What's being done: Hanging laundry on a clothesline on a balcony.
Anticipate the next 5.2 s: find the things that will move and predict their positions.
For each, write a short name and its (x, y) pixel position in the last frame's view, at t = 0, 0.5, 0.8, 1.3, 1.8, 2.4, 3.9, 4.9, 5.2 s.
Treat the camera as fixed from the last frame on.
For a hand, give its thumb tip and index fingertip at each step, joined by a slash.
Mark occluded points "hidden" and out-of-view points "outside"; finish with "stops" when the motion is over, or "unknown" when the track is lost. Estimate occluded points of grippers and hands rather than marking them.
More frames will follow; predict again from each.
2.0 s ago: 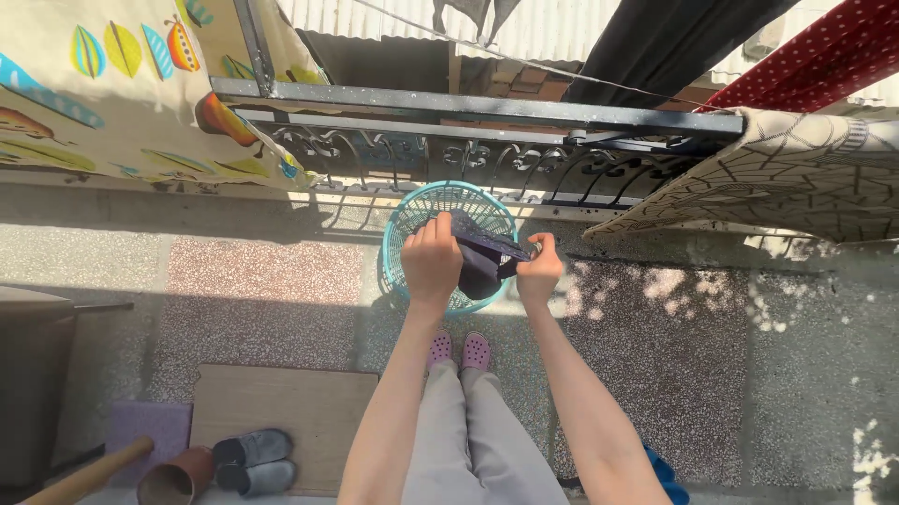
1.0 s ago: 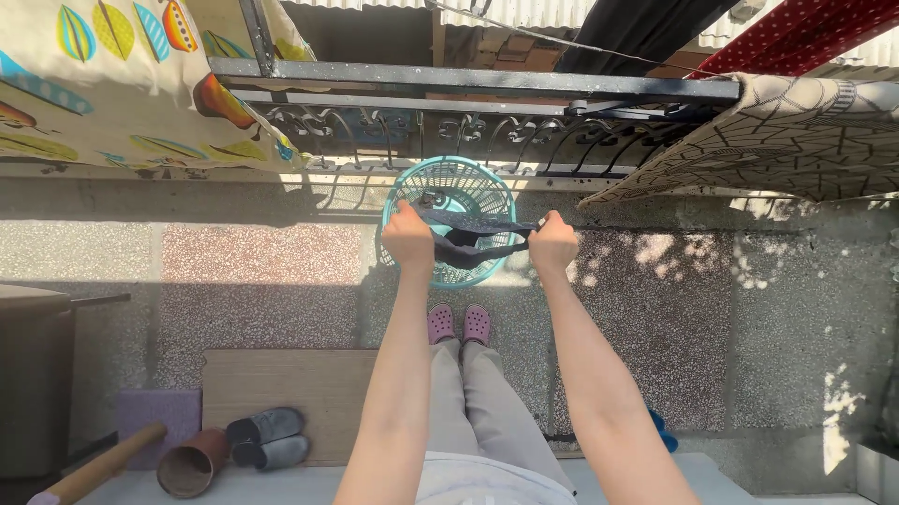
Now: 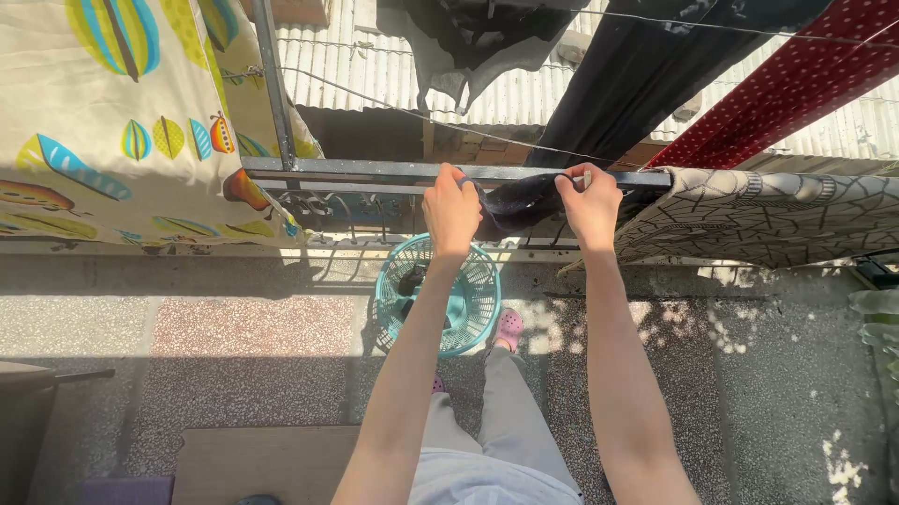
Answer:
navy patterned underwear: (520, 201) (595, 148) (624, 132) (671, 59) (641, 66) (648, 63) (639, 68) (629, 78) (623, 91)
gray clothespin: (586, 178) (652, 96) (713, 65) (814, 32) (754, 4) (692, 11) (681, 18) (660, 43) (659, 39)
left hand: (465, 182)/(464, 184) (581, 101)/(576, 103) (591, 66)/(590, 73) (586, 27)/(581, 43) (569, 17)/(555, 17) (654, 42)/(647, 50) (645, 46)/(645, 37) (624, 58)/(623, 63) (609, 70)/(613, 75)
right hand: (561, 178)/(566, 179) (624, 100)/(627, 101) (682, 71)/(688, 78) (773, 36)/(772, 45) (725, 17)/(729, 25) (682, 28)/(682, 25) (681, 20)/(675, 16) (667, 44)/(667, 40) (645, 60)/(641, 60)

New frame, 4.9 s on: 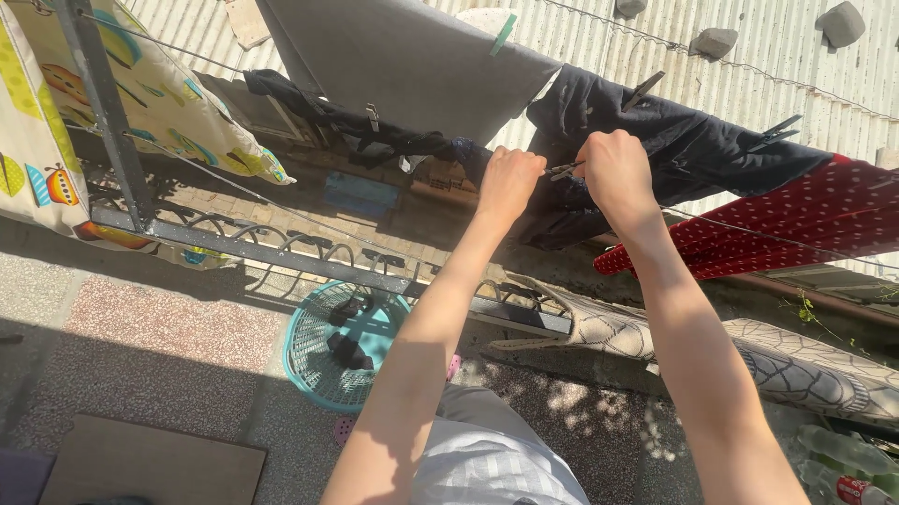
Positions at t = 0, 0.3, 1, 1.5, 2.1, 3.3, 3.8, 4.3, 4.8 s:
gray clothespin: (565, 170) (558, 168) (537, 161) (537, 161) (537, 161) hidden hidden hidden hidden
left hand: (536, 167)/(534, 173) (522, 174)/(526, 180) (474, 213)/(468, 161) (373, 216)/(363, 159) (268, 183)/(243, 120) (128, 8)/outside outside outside outside
right hand: (584, 165)/(586, 161) (563, 173)/(558, 173) (478, 216)/(490, 169) (397, 208)/(408, 171) (286, 189)/(295, 153) outside outside outside outside

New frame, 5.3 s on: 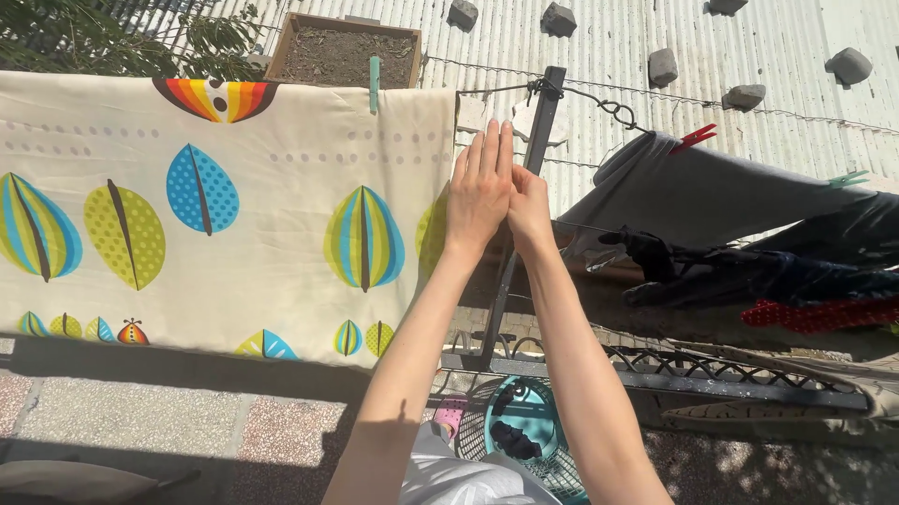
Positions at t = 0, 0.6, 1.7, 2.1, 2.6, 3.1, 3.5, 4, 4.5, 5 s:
black underwear: (506, 398) (506, 398) (506, 398) (506, 398) (506, 398) (506, 398) (506, 398) (506, 398) (506, 398) (497, 342)
orange clothespin: (522, 165) (581, 245) hidden hidden hidden hidden (591, 402) hidden hidden hidden
left hand: (500, 166)/(501, 123) (569, 258)/(572, 230) (602, 443)/(603, 425) outside/(600, 487) (595, 502)/(600, 484) (596, 449)/(593, 440) (567, 397)/(564, 387) (518, 374)/(517, 369) (483, 369)/(482, 361) (480, 367)/(480, 362)
right hand: (498, 175)/(490, 173) (572, 256)/(567, 247) (626, 464)/(623, 442) outside/(618, 502) outside/(618, 502) (620, 449)/(630, 441) (586, 396)/(592, 389) (544, 371)/(547, 362) (514, 363)/(517, 355) (507, 368)/(510, 359)

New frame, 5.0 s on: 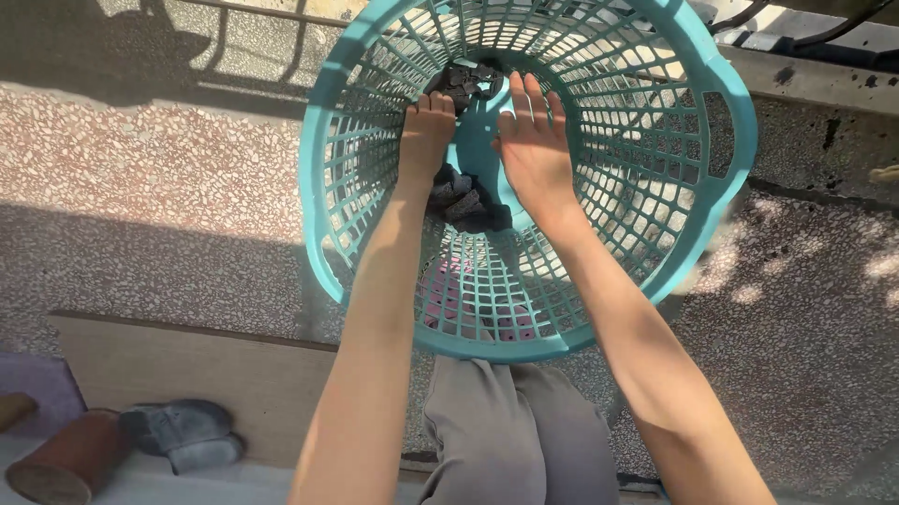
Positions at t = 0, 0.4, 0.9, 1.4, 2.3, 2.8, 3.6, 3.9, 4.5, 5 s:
black underwear: (461, 84) (459, 132) outside hidden hidden hidden hidden hidden hidden hidden
left hand: (436, 115)/(436, 102) (488, 181)/(490, 179) outside unknown
right hand: (495, 142)/(507, 119) (522, 173)/(528, 156) outside unknown

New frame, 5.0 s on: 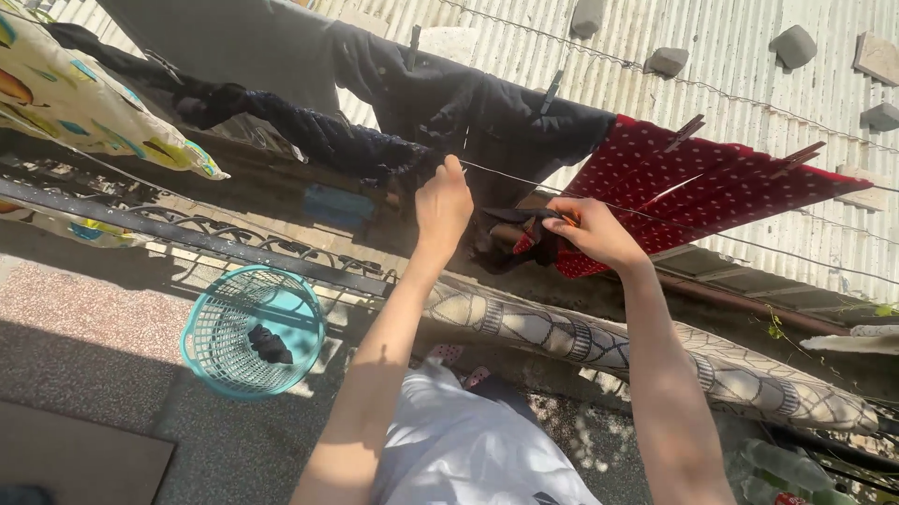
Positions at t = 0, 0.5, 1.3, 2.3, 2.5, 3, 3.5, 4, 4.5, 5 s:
black underwear: (513, 233) (523, 240) (508, 195) (520, 215) (528, 226) (539, 210) (523, 200) (494, 195) (505, 202) (551, 201)
orange clothespin: (569, 217) (553, 210) (574, 225) (620, 219) (660, 227) (661, 210) (654, 219) (627, 208) (553, 176) (621, 161)
pale gray clothespin: (475, 175) (507, 191) (490, 152) hidden hidden (425, 138) (418, 126) (465, 135) (488, 156) (507, 216)
left hand: (455, 182)/(452, 175) (526, 190)/(510, 187) (524, 174)/(515, 159) (428, 163)/(440, 150) (415, 158)/(421, 149) (454, 166)/(443, 158) (447, 141)/(432, 141) (500, 155)/(475, 147) (513, 172)/(489, 160) (518, 232)/(515, 219)
right hand: (544, 227)/(552, 222) (525, 227)/(529, 205) (539, 212)/(570, 195) (609, 227)/(614, 211) (644, 237)/(652, 227) (641, 217)/(633, 204) (631, 227)/(638, 216) (596, 218)/(600, 197) (524, 180)/(529, 172) (575, 154)/(570, 154)

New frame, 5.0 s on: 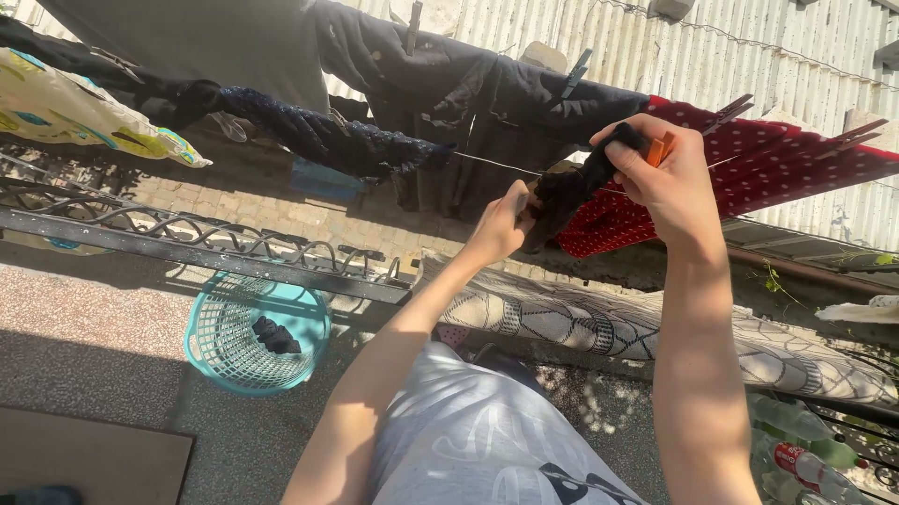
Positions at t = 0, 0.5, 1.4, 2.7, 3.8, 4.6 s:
black underwear: (573, 189) (554, 209) (583, 217) (603, 211) (561, 222) (551, 251)
orange clothespin: (659, 149) (617, 163) (704, 165) (739, 166) (713, 201) (629, 207)
left hand: (533, 220)/(530, 206) (533, 239)/(533, 202) (499, 266)/(501, 242) (484, 264)/(499, 246) (437, 230)/(453, 228) (470, 304)/(475, 302)
right hand: (605, 143)/(599, 142) (571, 164)/(564, 162) (666, 152)/(666, 150) (700, 146)/(699, 144) (686, 211)/(675, 215) (635, 204)/(612, 196)

